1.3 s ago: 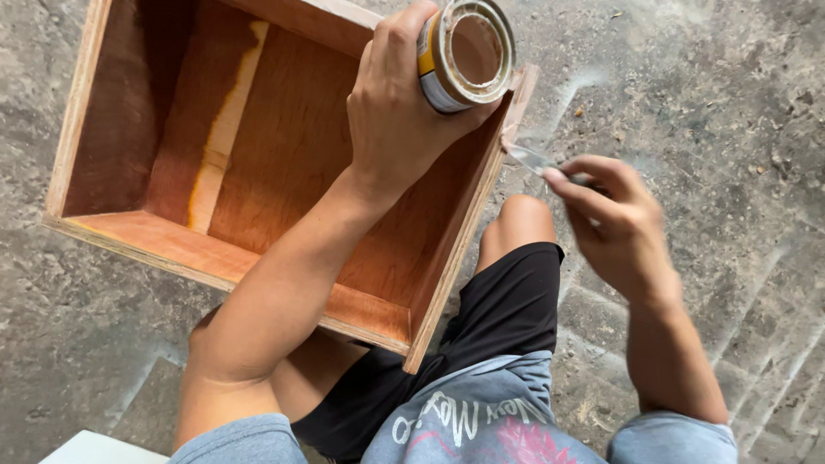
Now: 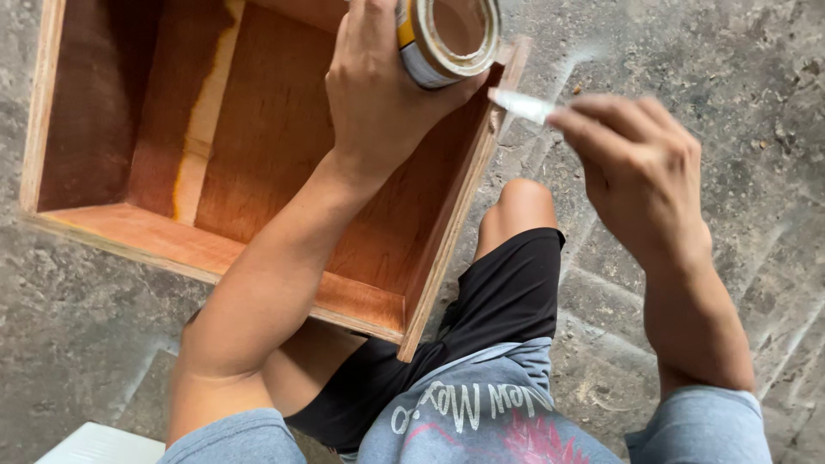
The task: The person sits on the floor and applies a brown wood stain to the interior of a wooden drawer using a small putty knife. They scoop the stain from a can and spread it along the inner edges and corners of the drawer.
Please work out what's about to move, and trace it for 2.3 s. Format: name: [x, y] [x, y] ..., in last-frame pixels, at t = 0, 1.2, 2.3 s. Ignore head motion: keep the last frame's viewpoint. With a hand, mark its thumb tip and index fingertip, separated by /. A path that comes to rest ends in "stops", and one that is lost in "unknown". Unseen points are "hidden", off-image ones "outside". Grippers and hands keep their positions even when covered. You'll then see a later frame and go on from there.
open metal can of wood stain: [449, 36] [450, 31] [446, 3]
small putty knife: [527, 108] [508, 176] [544, 225]
left hand: [477, 71]/outside [486, 62]/outside [483, 48]/outside
right hand: [570, 133]/[553, 115] [546, 210]/[531, 190] [579, 249]/[574, 230]

